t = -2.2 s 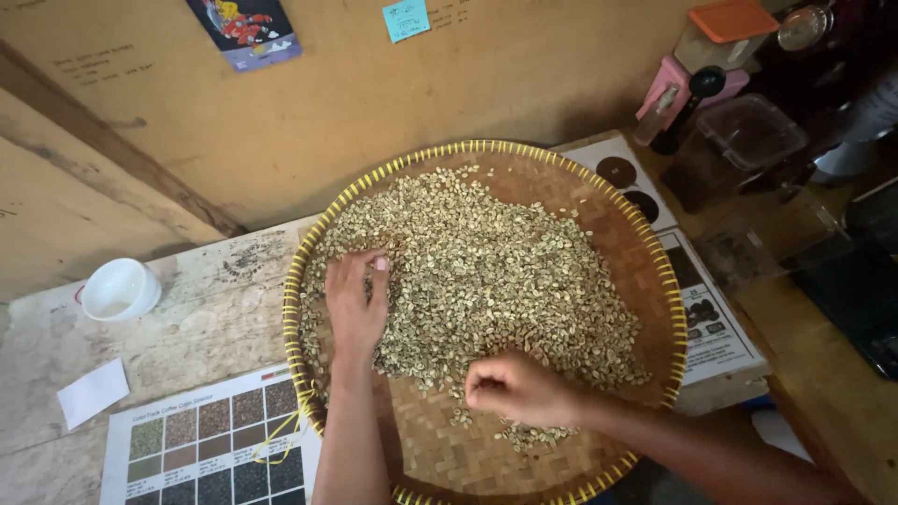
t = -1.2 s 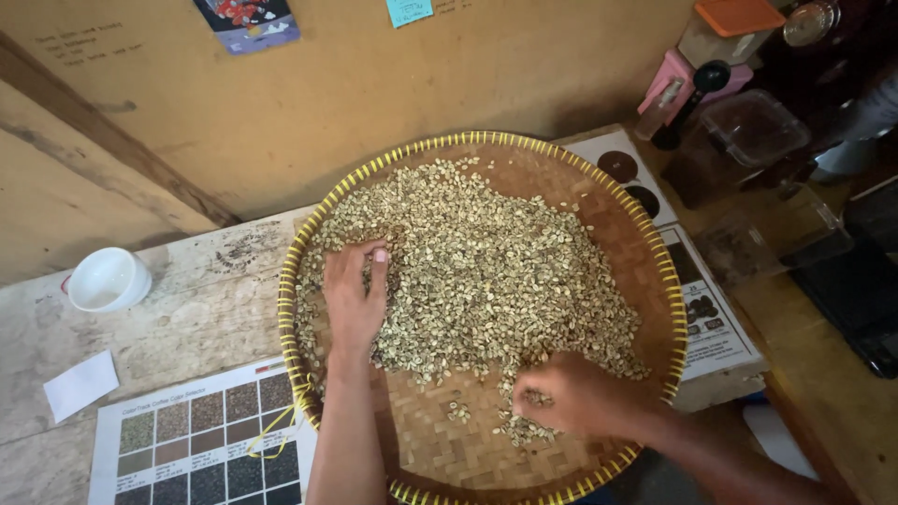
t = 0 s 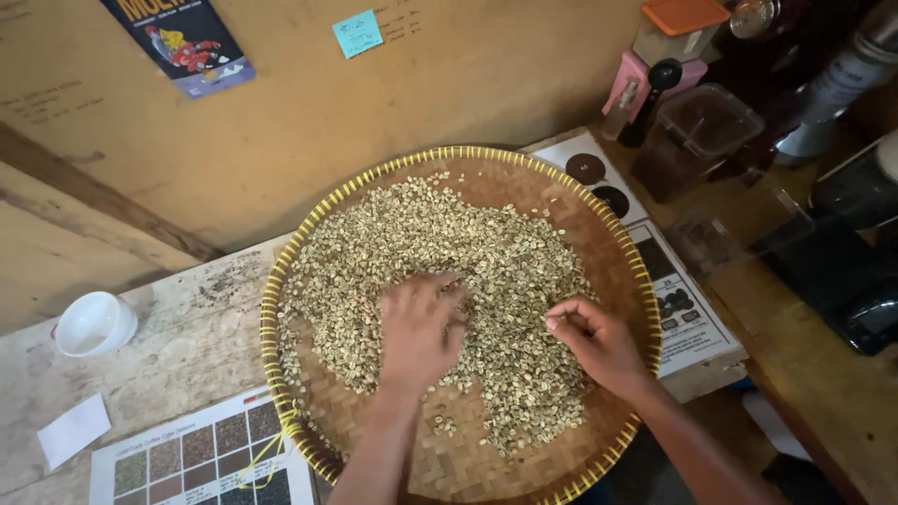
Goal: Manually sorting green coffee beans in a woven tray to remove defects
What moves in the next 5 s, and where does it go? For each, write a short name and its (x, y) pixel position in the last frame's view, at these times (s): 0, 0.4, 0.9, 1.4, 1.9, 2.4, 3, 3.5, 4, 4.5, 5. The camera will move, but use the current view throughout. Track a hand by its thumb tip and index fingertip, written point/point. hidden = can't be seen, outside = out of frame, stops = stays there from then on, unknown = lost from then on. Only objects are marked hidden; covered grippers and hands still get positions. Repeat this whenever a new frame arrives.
pile of green coffee beans: (442, 295) (439, 296) (436, 297) (443, 297) (452, 299) (448, 296) (450, 296) (452, 286) (461, 296) stops
left hand: (460, 318)/(467, 288) (475, 334)/(481, 316) (392, 296)/(380, 266) (472, 318)/(484, 300) (430, 294)/(434, 272) (328, 289)/(331, 265) (265, 295)/(273, 271) (237, 305)/(242, 277) (254, 295)/(265, 270) (263, 295)/(277, 269) (267, 292)/(280, 268)
right hand: (553, 328)/(549, 318) (549, 325)/(545, 317) (547, 331)/(543, 322) (589, 300)/(584, 304) (736, 182)/(740, 216) (485, 412)/(467, 384) (414, 347)/(401, 321) (344, 401)/(337, 373) (365, 285)/(368, 272) (414, 363)/(414, 365) (420, 368)/(421, 367)

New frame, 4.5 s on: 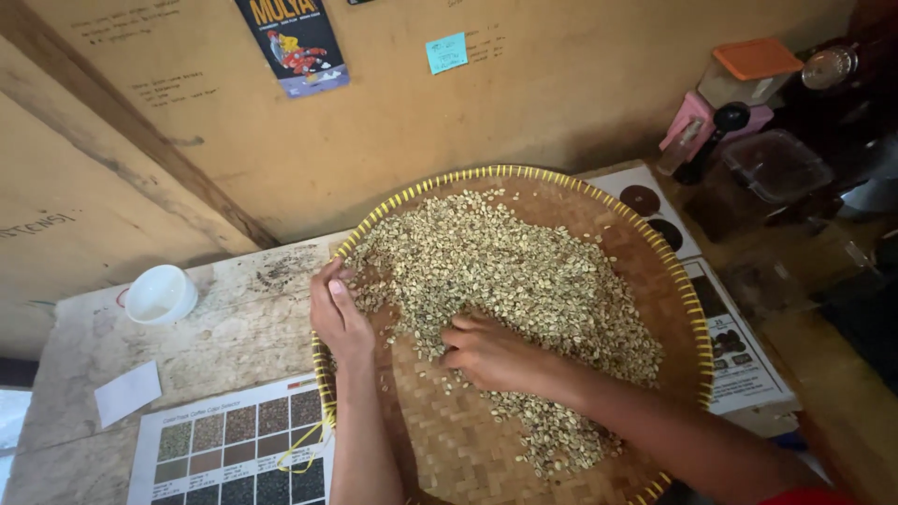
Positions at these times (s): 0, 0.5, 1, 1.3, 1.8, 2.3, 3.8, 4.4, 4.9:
right hand: (457, 368)/(456, 370) (461, 375)/(463, 373) (469, 311)/(473, 310) (464, 299)/(464, 300) (460, 303)/(454, 295) (465, 305)/(465, 299) (501, 382)/(510, 386) (802, 235)/(790, 247) (537, 433)/(518, 415)

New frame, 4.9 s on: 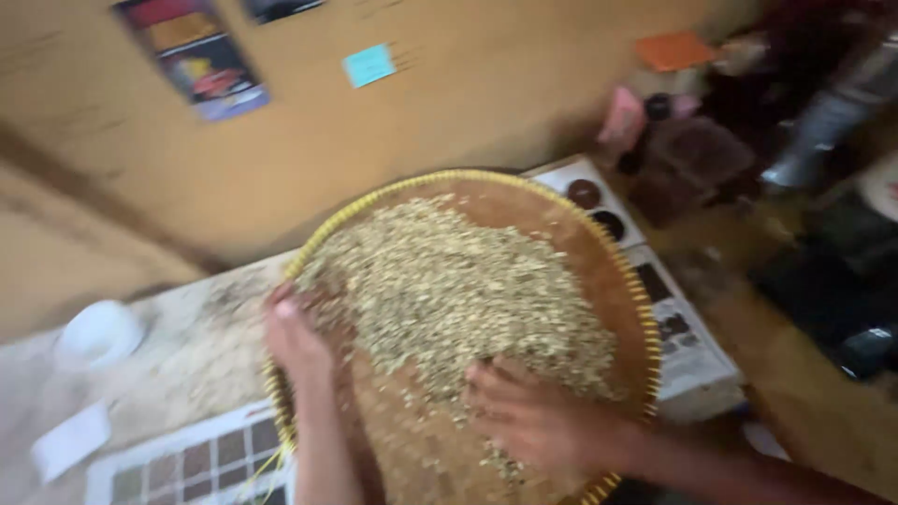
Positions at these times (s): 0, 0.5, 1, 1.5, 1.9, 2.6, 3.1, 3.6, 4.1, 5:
pile of green coffee beans: (466, 309) (470, 305) (470, 301) (485, 303) (484, 312) (466, 317) (485, 321) (480, 324) (477, 325) (457, 316)
left hand: (279, 308)/(292, 288) (244, 317)/(258, 290) (230, 319)/(245, 290) (227, 328)/(241, 298) (242, 321)/(256, 294) (368, 288)/(345, 271) (428, 290)/(433, 269) (484, 328)/(481, 295) (413, 298)/(417, 276) (389, 294)/(392, 305)
right hand: (491, 439)/(473, 423) (339, 420)/(329, 382) (376, 407)/(359, 384) (302, 344)/(296, 309) (377, 283)/(377, 256) (508, 281)/(508, 247) (509, 272)/(514, 246) (512, 277)/(502, 266) (524, 294)/(514, 286) (530, 377)/(530, 324)

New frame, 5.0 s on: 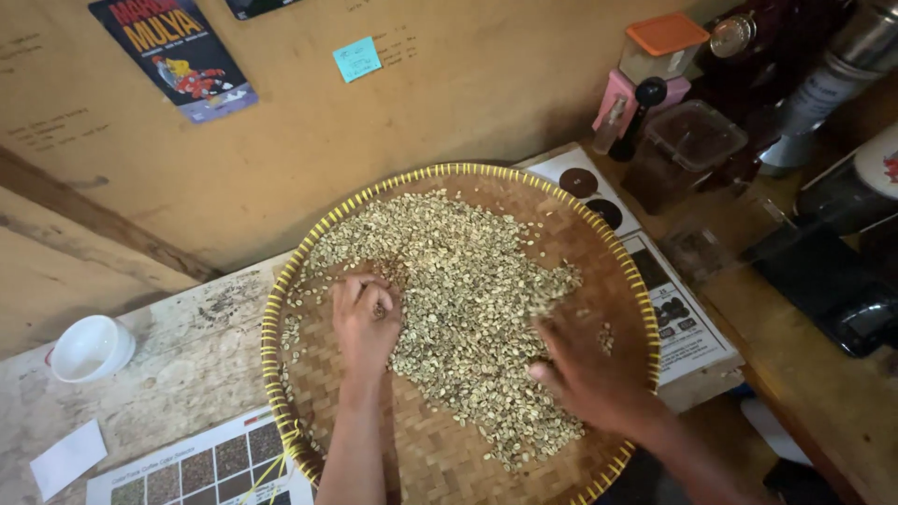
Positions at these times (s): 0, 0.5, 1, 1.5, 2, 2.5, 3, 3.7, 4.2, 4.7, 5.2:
pile of green coffee beans: (456, 311) (464, 321) (452, 317) (453, 316) (456, 316) (485, 314) (480, 315) (457, 307) (462, 298) (469, 299) (462, 309)
left hand: (386, 292)/(390, 303) (435, 295)/(432, 286) (492, 326)/(482, 288) (492, 325)/(482, 290) (491, 322)/(482, 287) (460, 304)/(454, 277) (430, 295)/(436, 273) (339, 296)/(350, 267) (332, 296)/(348, 295) (242, 323)/(218, 317) (282, 300)/(260, 295)
right hand: (532, 369)/(529, 316) (552, 331)/(541, 309) (514, 379)/(510, 372) (509, 378)/(511, 382) (533, 369)/(537, 383) (690, 264)/(682, 263) (645, 293)/(644, 299) (459, 400)/(437, 382) (437, 399)/(385, 379) (330, 402)/(284, 363) (343, 308)/(345, 276)

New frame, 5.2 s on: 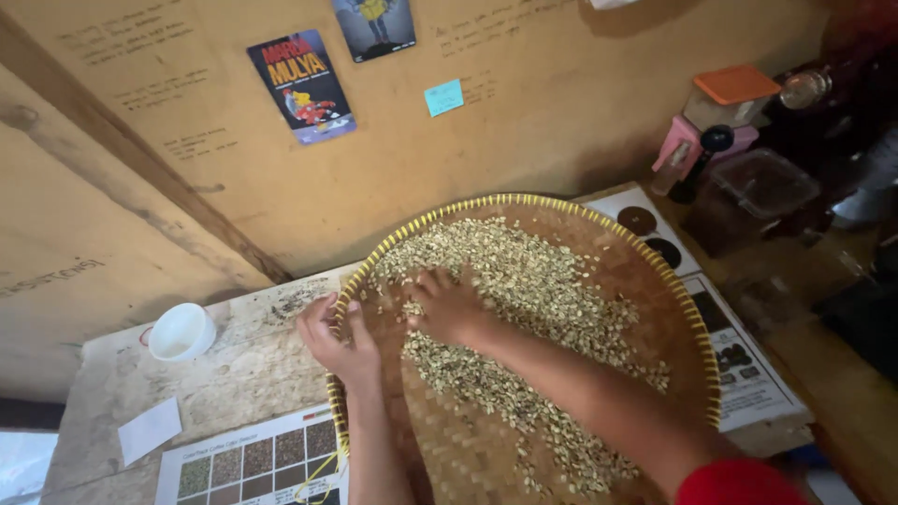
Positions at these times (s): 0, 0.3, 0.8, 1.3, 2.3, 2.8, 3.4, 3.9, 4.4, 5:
pile of green coffee beans: (512, 330) (513, 326) (536, 339) (523, 341) (542, 339) (545, 344) (532, 352) (520, 356) (517, 340) (515, 345)
left hand: (351, 302)/(334, 295) (410, 286)/(399, 266) (525, 327)/(524, 307) (427, 269)/(405, 252) (555, 358)/(555, 323) (522, 370)/(511, 326) (426, 330)/(431, 322) (424, 338)/(434, 312) (394, 337)/(403, 305) (551, 405)/(546, 360)
right hand: (402, 316)/(404, 287) (487, 347)/(488, 324) (575, 325)/(573, 288) (584, 350)/(581, 321) (581, 359)/(570, 323) (577, 357)/(567, 326) (509, 314)/(504, 299) (463, 265)/(459, 229) (467, 381)/(451, 371) (565, 373)/(529, 341)

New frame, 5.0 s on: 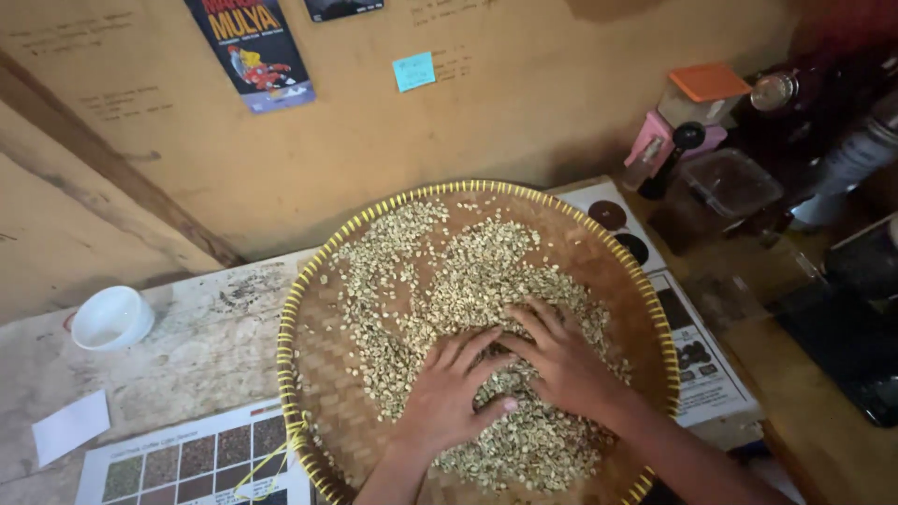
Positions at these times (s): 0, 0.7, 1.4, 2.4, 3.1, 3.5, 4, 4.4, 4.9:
left hand: (519, 403)/(515, 356) (419, 336)/(420, 314) (419, 330)/(420, 310) (421, 328)/(422, 311) (421, 330)/(420, 315) (419, 329)/(420, 315) (419, 328)/(419, 312) (419, 336)/(422, 321) (413, 332)/(411, 317)
right hand: (533, 368)/(499, 336) (500, 430)/(474, 415) (461, 410)/(445, 412) (454, 402)/(451, 409) (454, 415)/(446, 410) (435, 423)/(423, 412) (437, 409)/(436, 412) (581, 346)/(577, 349) (729, 281)/(716, 272)

